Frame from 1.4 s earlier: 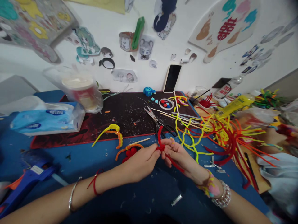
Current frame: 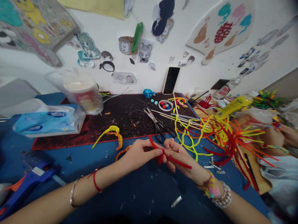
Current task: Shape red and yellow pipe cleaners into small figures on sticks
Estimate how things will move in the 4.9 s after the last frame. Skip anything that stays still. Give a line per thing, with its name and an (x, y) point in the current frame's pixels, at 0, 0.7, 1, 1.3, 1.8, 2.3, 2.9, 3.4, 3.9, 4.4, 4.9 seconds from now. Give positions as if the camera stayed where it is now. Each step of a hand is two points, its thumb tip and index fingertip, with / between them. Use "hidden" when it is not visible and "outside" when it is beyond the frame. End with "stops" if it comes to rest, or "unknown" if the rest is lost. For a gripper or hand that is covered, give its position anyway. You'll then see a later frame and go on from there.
red pipe cleaner figure: (162, 153) (163, 151) (163, 153) (163, 152) (163, 154) (162, 151) (161, 146) (162, 147) (162, 152) (162, 151) (157, 154)
left hand: (163, 152)/(168, 153) (162, 151)/(164, 148) (162, 149)/(164, 149) (163, 152)/(164, 150) (162, 152)/(163, 148) (165, 157)/(165, 156) (161, 144)/(157, 155) (164, 150)/(162, 158) (166, 150)/(163, 165) (164, 150)/(162, 156) (157, 158)/(161, 162)
right hand: (165, 149)/(168, 149) (167, 150)/(169, 151) (166, 152)/(168, 152) (165, 152)/(168, 151) (165, 153)/(168, 153) (164, 151)/(166, 152) (165, 149)/(164, 147) (165, 147)/(165, 148) (166, 151)/(164, 151) (167, 155)/(164, 152) (169, 167)/(158, 164)

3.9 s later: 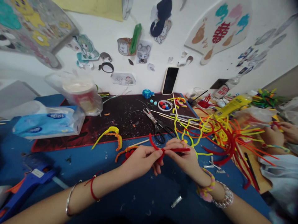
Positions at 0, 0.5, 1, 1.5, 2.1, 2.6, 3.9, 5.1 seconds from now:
red pipe cleaner figure: (162, 152) (161, 152) (157, 154) (160, 166) (161, 156) (163, 157) (163, 153) (165, 145)
left hand: (165, 151)/(163, 165) (163, 150)/(162, 156) (157, 158)/(160, 162) (158, 162)/(159, 168) (159, 154)/(158, 158) (159, 158)/(159, 160) (154, 159)/(154, 159) (157, 152)/(158, 149)
right hand: (166, 151)/(164, 152) (166, 155)/(163, 152) (168, 167)/(157, 165) (164, 162)/(157, 154) (163, 155)/(164, 156) (165, 158)/(168, 158) (159, 155)/(159, 156) (163, 147)/(165, 153)

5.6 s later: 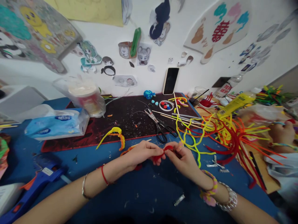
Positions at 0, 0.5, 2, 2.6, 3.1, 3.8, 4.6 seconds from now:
left hand: (165, 151)/(166, 160) (164, 146)/(164, 154) (162, 150)/(161, 148) (162, 153)/(160, 150) (163, 153)/(161, 152) (164, 152)/(164, 159) (163, 156)/(164, 162)
right hand: (166, 151)/(164, 152) (161, 152)/(163, 157) (163, 150)/(160, 150) (162, 151)/(163, 156) (163, 149)/(162, 150) (163, 151)/(162, 150) (164, 153)/(171, 161)

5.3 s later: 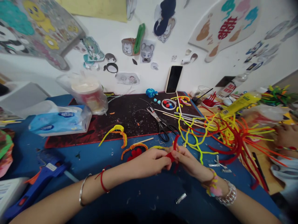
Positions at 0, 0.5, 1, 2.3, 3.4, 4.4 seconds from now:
red pipe cleaner figure: (172, 156) (170, 152) (171, 153) (172, 150) (167, 151) (171, 151)
left hand: (170, 160)/(168, 169) (166, 152)/(164, 159) (167, 151)/(166, 160) (164, 145)/(163, 151) (161, 152)/(160, 155) (168, 151)/(164, 154)
right hand: (172, 152)/(176, 162) (171, 144)/(177, 156) (171, 144)/(174, 155) (173, 142)/(178, 153) (169, 147)/(177, 158) (174, 149)/(180, 160)

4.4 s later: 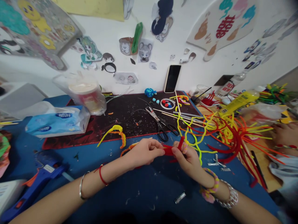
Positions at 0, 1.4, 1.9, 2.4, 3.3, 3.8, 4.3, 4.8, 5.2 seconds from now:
left hand: (167, 151)/(162, 154) (167, 152)/(162, 154) (168, 155)/(164, 157) (167, 149)/(162, 152) (167, 149)/(162, 151) (166, 145)/(162, 149) (166, 148)/(160, 153) (170, 154)/(168, 155) (168, 159)/(168, 168)
right hand: (172, 148)/(179, 160) (173, 146)/(176, 156) (175, 143)/(175, 155) (174, 145)/(175, 156) (172, 148)/(176, 159) (171, 148)/(175, 159) (170, 148)/(174, 158) (168, 150)/(175, 160) (165, 151)/(172, 163)

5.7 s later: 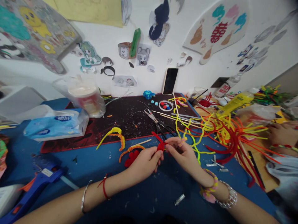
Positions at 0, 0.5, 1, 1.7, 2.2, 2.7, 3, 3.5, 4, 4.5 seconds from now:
red pipe cleaner figure: (161, 146) (162, 148) (161, 149) (162, 150) (163, 155) (163, 156) (163, 155) (161, 152) (164, 157) (164, 152)
left hand: (162, 151)/(162, 160) (162, 153)/(160, 162) (162, 153)/(162, 162) (165, 156)/(163, 166) (167, 160)/(163, 171) (164, 160)/(161, 171) (165, 159)/(159, 171) (164, 156)/(165, 168) (164, 164)/(159, 169) (164, 161)/(164, 156)
right hand: (167, 146)/(165, 144) (165, 149)/(166, 151) (163, 151)/(164, 153) (162, 152)/(161, 156) (163, 151)/(162, 158) (163, 154)/(161, 157) (161, 152)/(169, 161) (162, 152)/(166, 162) (162, 152)/(163, 160) (160, 162)/(169, 167)

